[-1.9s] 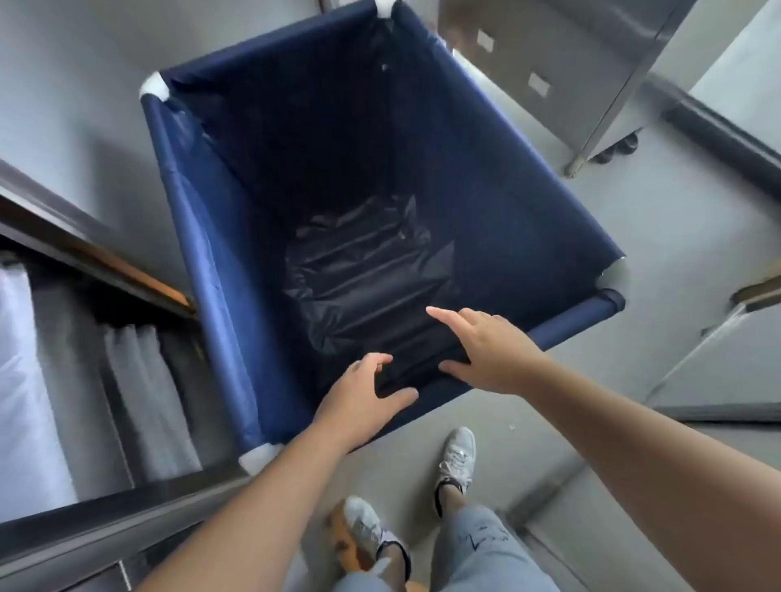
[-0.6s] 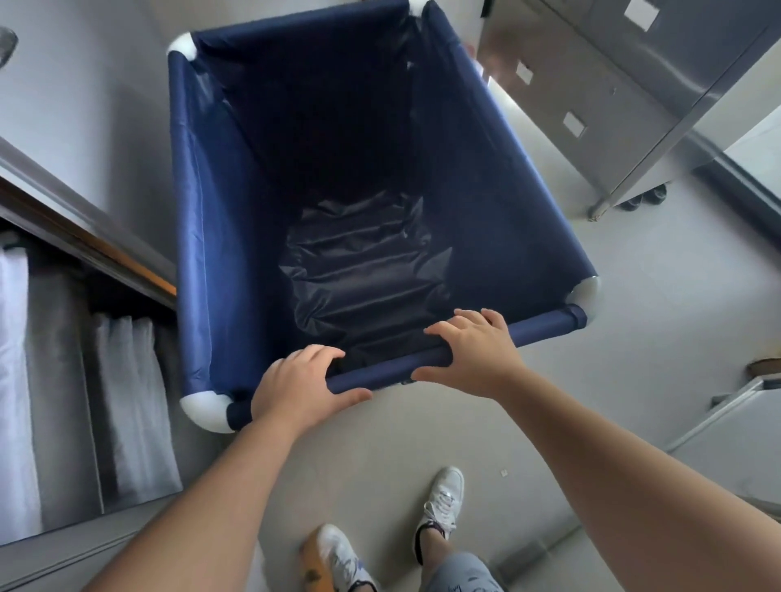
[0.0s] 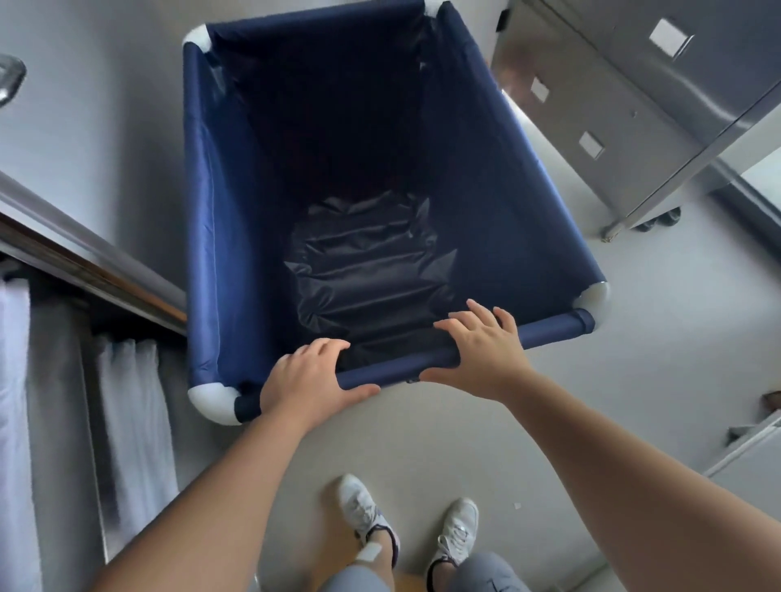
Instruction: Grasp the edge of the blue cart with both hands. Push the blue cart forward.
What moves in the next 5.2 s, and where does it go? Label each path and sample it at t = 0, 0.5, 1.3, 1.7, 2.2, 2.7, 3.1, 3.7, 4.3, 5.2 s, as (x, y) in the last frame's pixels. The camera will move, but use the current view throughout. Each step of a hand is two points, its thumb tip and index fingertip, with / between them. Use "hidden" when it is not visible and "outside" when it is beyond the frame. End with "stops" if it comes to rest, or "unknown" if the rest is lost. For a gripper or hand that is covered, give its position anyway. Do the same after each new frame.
blue fabric laundry cart: (370, 221) (366, 162) (370, 95) (351, 59) (335, 17) outside outside outside outside outside
left hand: (377, 383)/(347, 340) (390, 310)/(356, 281) (392, 226)/(357, 210) (380, 180)/(349, 174) (363, 134)/(334, 132) (343, 80)/(318, 91) (330, 46)/(307, 58) (297, 0)/(279, 17) outside outside
right hand: (422, 369)/(437, 322) (428, 296)/(438, 259) (425, 209)/(430, 188) (411, 164)/(418, 150) (391, 114)/(398, 106) (371, 60)/(376, 64) (357, 35)/(367, 45) outside/(332, 0) outside outside

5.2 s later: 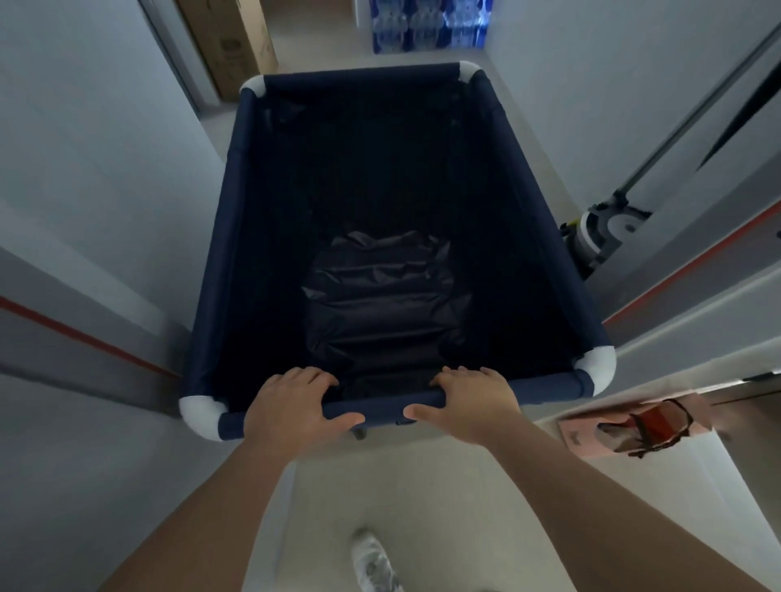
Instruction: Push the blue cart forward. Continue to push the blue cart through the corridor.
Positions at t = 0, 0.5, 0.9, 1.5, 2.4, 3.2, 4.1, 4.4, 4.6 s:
blue fabric laundry cart: (382, 260) (375, 201) (381, 152) (382, 135) (396, 121) (408, 98) (438, 45) (442, 26) (449, 16)
left hand: (359, 410)/(335, 383) (350, 327)/(330, 312) (364, 262)/(342, 256) (324, 244)/(309, 238) (340, 216)/(331, 212) (346, 178)/(338, 177) (381, 111)/(370, 120) (390, 86)/(380, 97) (400, 74)/(390, 85)
right hand: (406, 407)/(431, 386) (407, 304)/(426, 316) (419, 257)/(435, 260) (374, 250)/(406, 268) (390, 213)/(415, 246) (394, 180)/(412, 216) (425, 110)/(437, 147) (431, 87)/(445, 115) (440, 67)/(454, 99)

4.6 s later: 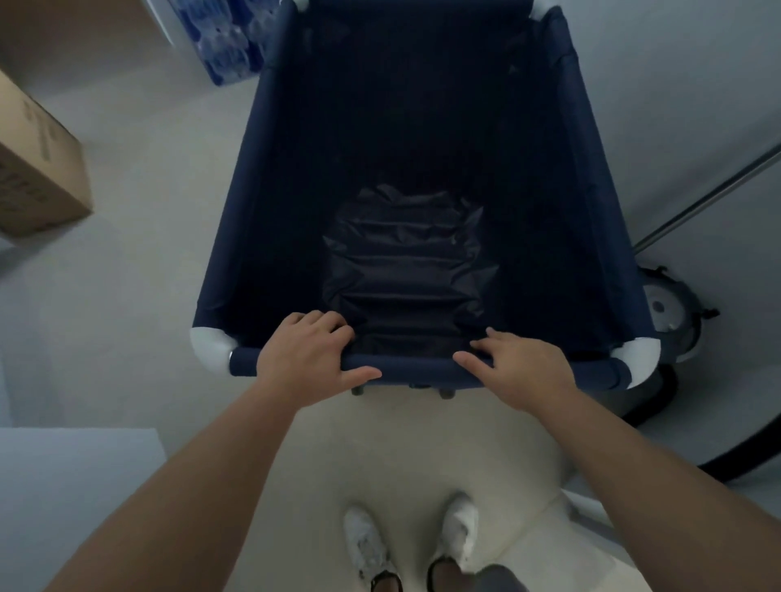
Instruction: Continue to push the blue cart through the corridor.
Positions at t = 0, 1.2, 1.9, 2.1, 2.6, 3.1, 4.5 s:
blue fabric laundry cart: (417, 205) (429, 40) (459, 7) (467, 4) outside outside outside
left hand: (378, 364)/(346, 342) (412, 157)/(381, 169) (470, 116)/(432, 131) (485, 107)/(446, 123) (497, 91)/(461, 110) (497, 63)/(463, 90) (504, 28)/(471, 63)
right hand: (461, 351)/(468, 334) (475, 139)/(480, 158) (525, 84)/(514, 110) (536, 77)/(524, 102) (540, 63)/(534, 87) (529, 53)/(529, 71) (531, 19)/(537, 37)

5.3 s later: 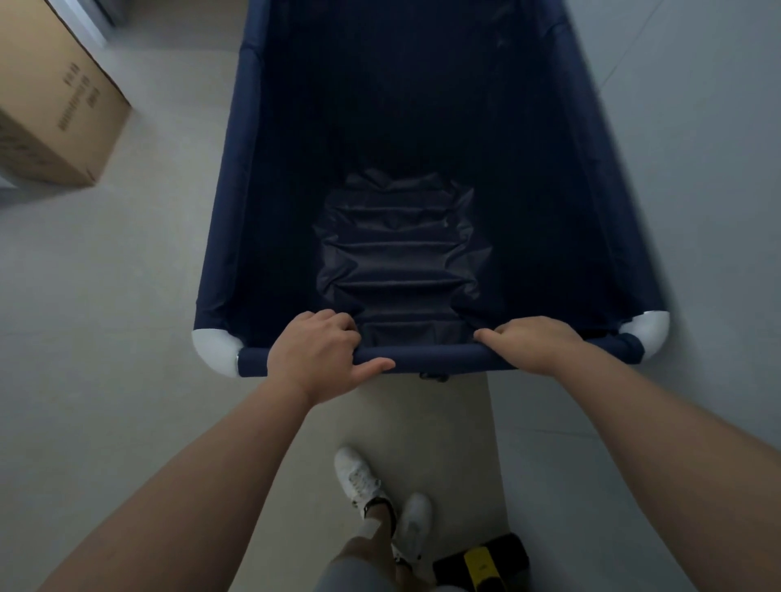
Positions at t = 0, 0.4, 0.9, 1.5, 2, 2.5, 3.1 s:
blue fabric laundry cart: (411, 190) (401, 182) (394, 180) (391, 190) (388, 207) (389, 198) (390, 192)
left hand: (388, 355)/(348, 352) (380, 350)/(346, 343) (369, 352)/(335, 344) (362, 379)/(328, 370) (366, 392)/(332, 380) (358, 380)/(325, 372) (354, 375)/(321, 368)
right hand: (499, 356)/(484, 342) (472, 337)/(478, 352) (473, 347)/(469, 346) (457, 356)/(466, 372) (458, 358)/(465, 365) (453, 349)/(460, 350) (453, 342)/(465, 345)

